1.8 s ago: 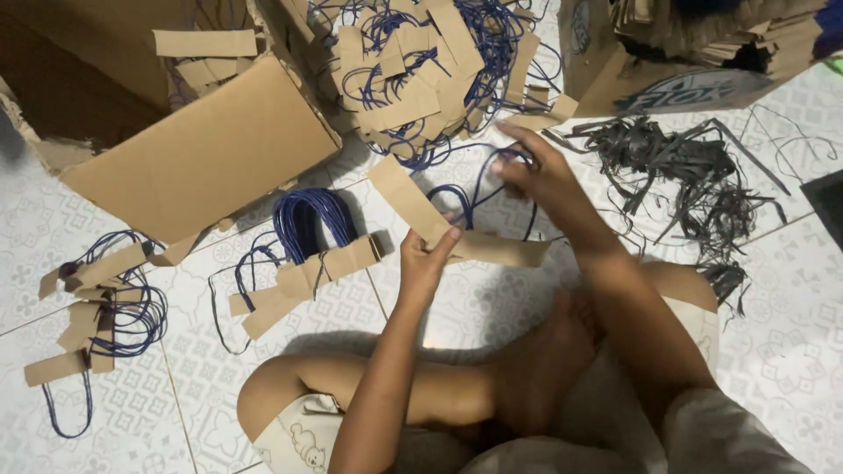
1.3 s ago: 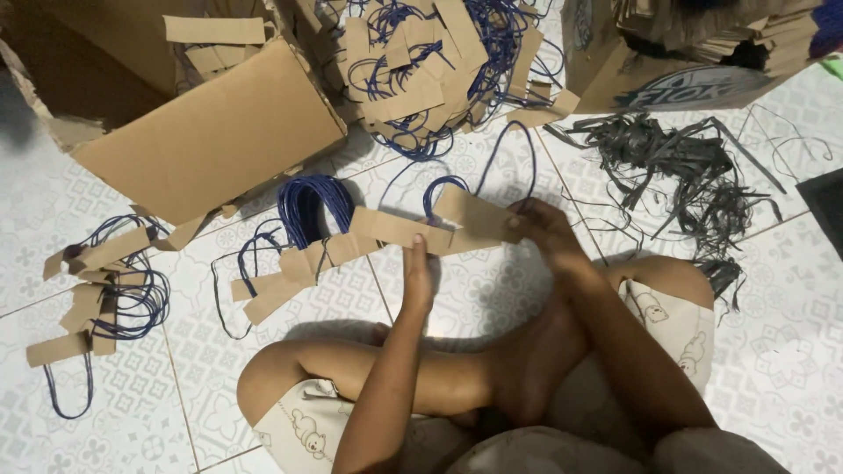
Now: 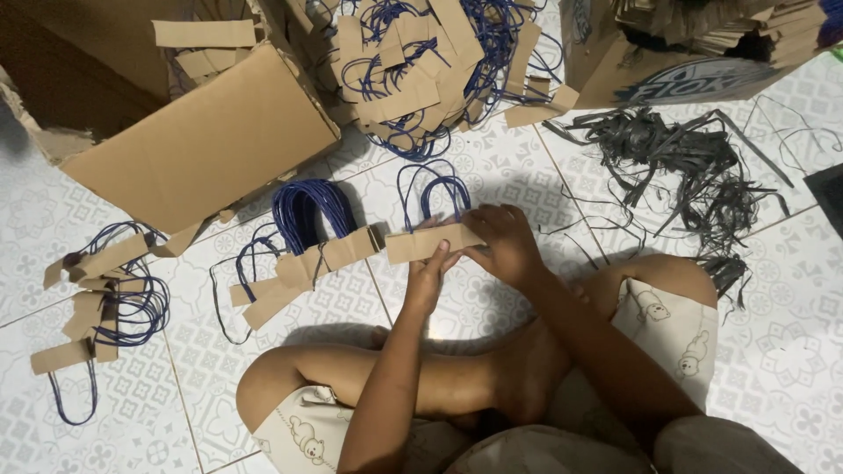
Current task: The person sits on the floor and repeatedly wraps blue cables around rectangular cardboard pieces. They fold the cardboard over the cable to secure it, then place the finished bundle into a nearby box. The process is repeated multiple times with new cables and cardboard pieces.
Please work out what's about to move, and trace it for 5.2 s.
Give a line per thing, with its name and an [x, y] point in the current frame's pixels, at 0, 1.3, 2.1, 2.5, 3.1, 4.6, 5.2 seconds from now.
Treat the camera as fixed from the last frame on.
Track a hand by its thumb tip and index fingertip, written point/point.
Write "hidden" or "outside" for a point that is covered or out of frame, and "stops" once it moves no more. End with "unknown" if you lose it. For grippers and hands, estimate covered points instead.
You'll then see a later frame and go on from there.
blue cord handle with cardboard strip: [432, 242] [457, 259] [457, 245] stops
blue cord handle with cardboard strip: [445, 237] [457, 255] [457, 246] hidden hidden hidden hidden
stack of blue cord handles with cardboard strips: [450, 224] [450, 224] [450, 224] [455, 241] stops
left hand: [445, 236]/[439, 219] [449, 244]/[456, 239] [440, 249]/[433, 244] [442, 249]/[427, 237] [441, 261]/[440, 238] [467, 272]/[445, 236] [434, 266]/[424, 223]
right hand: [465, 250]/[462, 217] [473, 166]/[471, 187] [486, 245]/[484, 234] [483, 241]/[482, 228] [482, 253]/[472, 227] [470, 272]/[464, 250] [486, 257]/[482, 220]

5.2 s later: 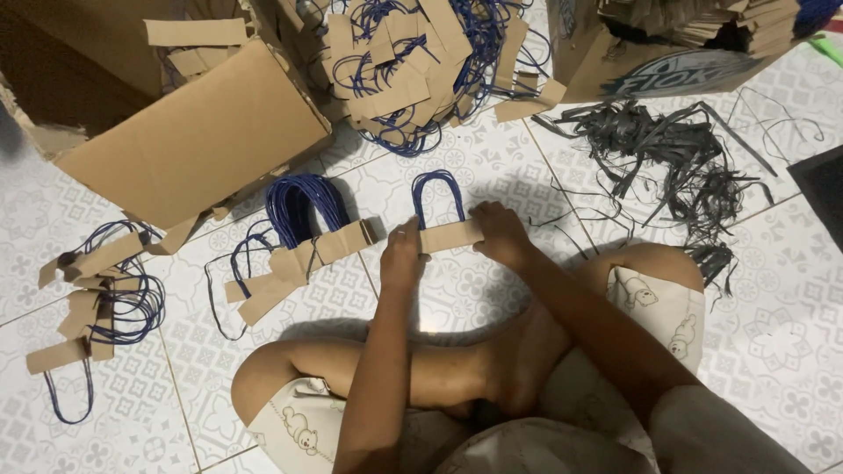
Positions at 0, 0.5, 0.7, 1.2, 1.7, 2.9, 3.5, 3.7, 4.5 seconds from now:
blue cord handle with cardboard strip: [389, 97] [389, 97] [389, 97] [389, 97] [389, 97] [385, 89] [418, 222] [428, 232] [446, 249]
left hand: [426, 261]/[415, 218] [428, 237]/[391, 217] [425, 241]/[395, 220] [464, 243]/[458, 207] [463, 247]/[460, 217] [443, 201]/[436, 187] [438, 212]/[423, 189] [439, 225]/[427, 204] [453, 241]/[438, 209]
right hand: [476, 250]/[472, 214] [488, 201]/[497, 202] [484, 214]/[484, 209] [458, 194]/[464, 169] [453, 178]/[458, 178] [424, 87]/[429, 79] [462, 210]/[459, 192] [460, 216]/[459, 207] [488, 165]/[482, 167]

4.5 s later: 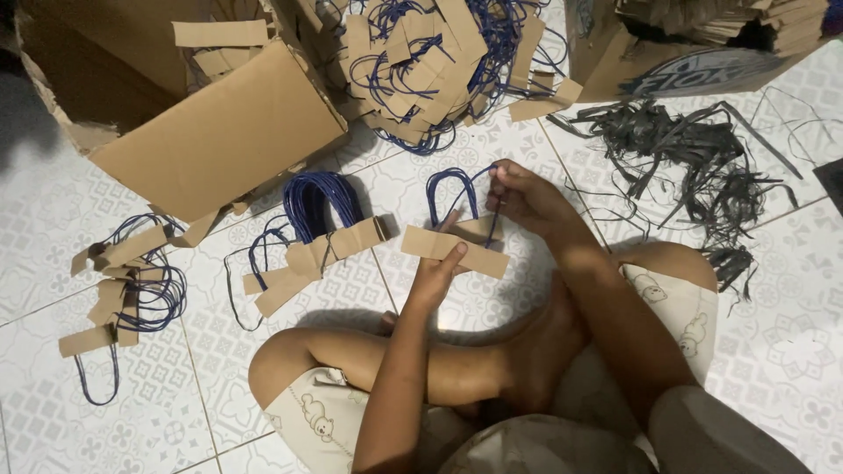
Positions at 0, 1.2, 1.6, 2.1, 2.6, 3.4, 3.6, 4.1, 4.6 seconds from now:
stack of blue cord handles with cardboard strips: [458, 224] [458, 224] [458, 224] [458, 224] [458, 224] [458, 224] [458, 224] [459, 237] [456, 245]
blue cord handle with cardboard strip: [454, 252] [459, 260] [461, 258] [459, 260] [449, 285] [455, 253] [462, 244] [461, 241] [459, 249]
left hand: [461, 243]/[447, 212] [472, 252]/[446, 218] [469, 252]/[438, 220] [464, 261]/[433, 227] [417, 281]/[423, 256] [433, 257]/[426, 248] [443, 253]/[429, 236] [463, 263]/[456, 229] [464, 267]/[456, 235]
right hand: [497, 169]/[491, 170] [504, 177]/[489, 172] [491, 157]/[483, 159] [465, 167]/[461, 164] [433, 206]/[432, 203] [481, 245]/[482, 238] [488, 237]/[488, 216] [481, 263]/[479, 219] [480, 263]/[463, 237]

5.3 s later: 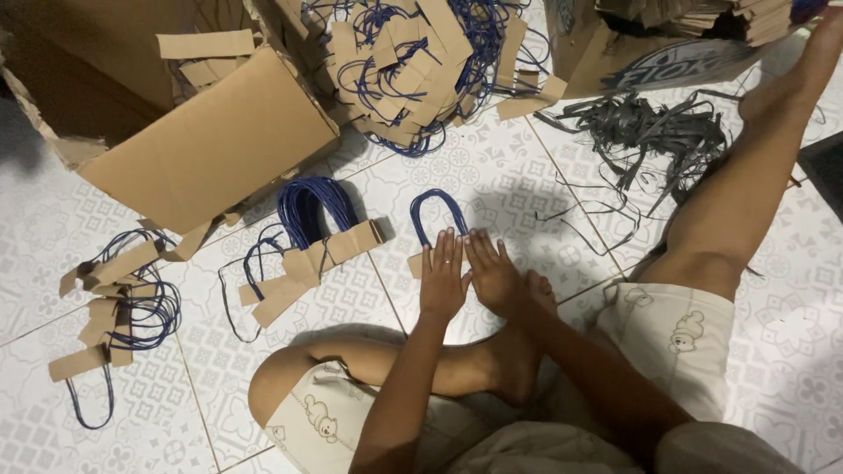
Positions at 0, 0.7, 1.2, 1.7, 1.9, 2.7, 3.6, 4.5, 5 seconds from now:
stack of blue cord handles with cardboard strips: [448, 248] [450, 242] [451, 242] [461, 237] [461, 238] stops
blue cord handle with cardboard strip: [450, 253] [452, 249] [452, 248] [463, 242] [462, 243] [463, 242] [462, 247] [468, 254] [468, 254]
left hand: [473, 272]/[460, 237] [430, 280]/[412, 238] [440, 277]/[419, 241] [450, 247]/[437, 234] [455, 258]/[451, 244] [451, 264]/[444, 239] [448, 267]/[447, 242] [464, 182]/[451, 171] [450, 140]/[425, 126]
right hand: [472, 271]/[464, 239] [481, 263]/[478, 220] [482, 255]/[478, 228] [487, 248]/[481, 224] [490, 246]/[482, 222] [488, 246]/[481, 221] [486, 258]/[480, 230] [470, 167]/[472, 159] [461, 112]/[457, 95]

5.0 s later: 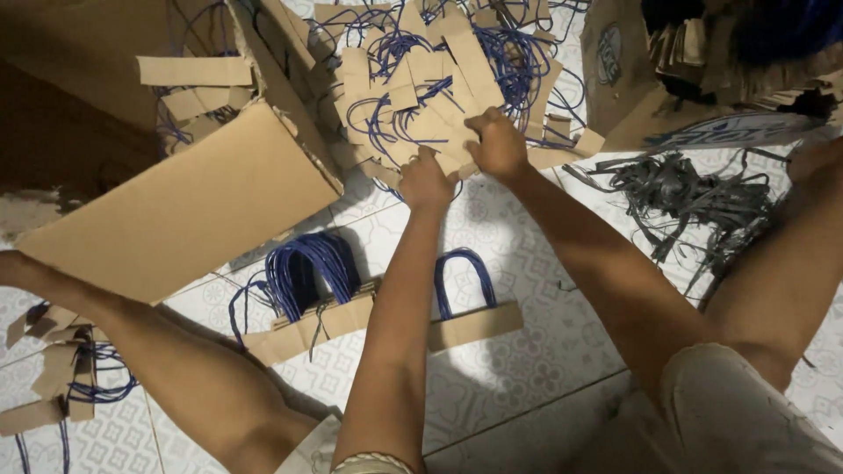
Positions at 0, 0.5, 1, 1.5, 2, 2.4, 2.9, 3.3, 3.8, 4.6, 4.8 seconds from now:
stack of blue cord handles with cardboard strips: [472, 317] [472, 317] [472, 317] [461, 315] [463, 302] stops
blue cord handle with cardboard strip: [456, 157] [472, 178] [470, 294] [464, 304] [462, 299] [462, 304] [461, 303] [465, 303] [461, 303] [467, 312] [467, 310]
left hand: [457, 174]/[430, 157] [446, 211]/[440, 198] [437, 314]/[410, 295] [476, 320]/[470, 296] [485, 317]/[469, 286] [496, 317]/[472, 286] [494, 313]/[473, 285] [495, 316]/[474, 286] [494, 316]/[471, 293] [455, 335]/[430, 285] [441, 337]/[421, 288]
right hand: [471, 146]/[467, 127] [489, 159]/[514, 132] [506, 292]/[512, 264] [490, 308]/[490, 290] [499, 313]/[490, 284] [499, 313]/[491, 278] [448, 254]/[437, 245] [446, 235]/[450, 235] [468, 254]/[477, 248] [498, 309]/[501, 267] [494, 323]/[494, 282]

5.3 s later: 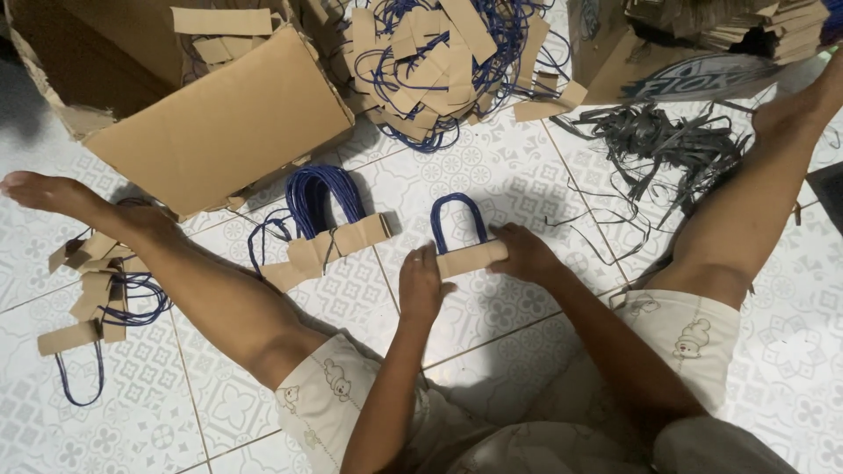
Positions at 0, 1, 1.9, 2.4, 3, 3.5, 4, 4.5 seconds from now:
tangled pile of blue cords and cardboard strips: [436, 61] [436, 61] [436, 61] [446, 51] [440, 84] [440, 90] stops
blue cord handle with cardboard strip: hidden hidden [458, 71] [465, 78] [468, 108] [468, 114] [483, 149] [471, 264]
left hand: [454, 288]/[431, 245] [469, 279]/[462, 247] [471, 195]/[464, 173] [463, 131]/[440, 92] [439, 165]/[448, 147] [444, 184]/[445, 151] [456, 186]/[413, 165] [452, 268]/[446, 262]
right hand: [489, 269]/[492, 232] [478, 266]/[478, 235] [479, 164]/[481, 155] [466, 106]/[466, 69] [457, 158]/[458, 132] [479, 155]/[471, 145] [535, 137]/[536, 143] [487, 250]/[498, 239]

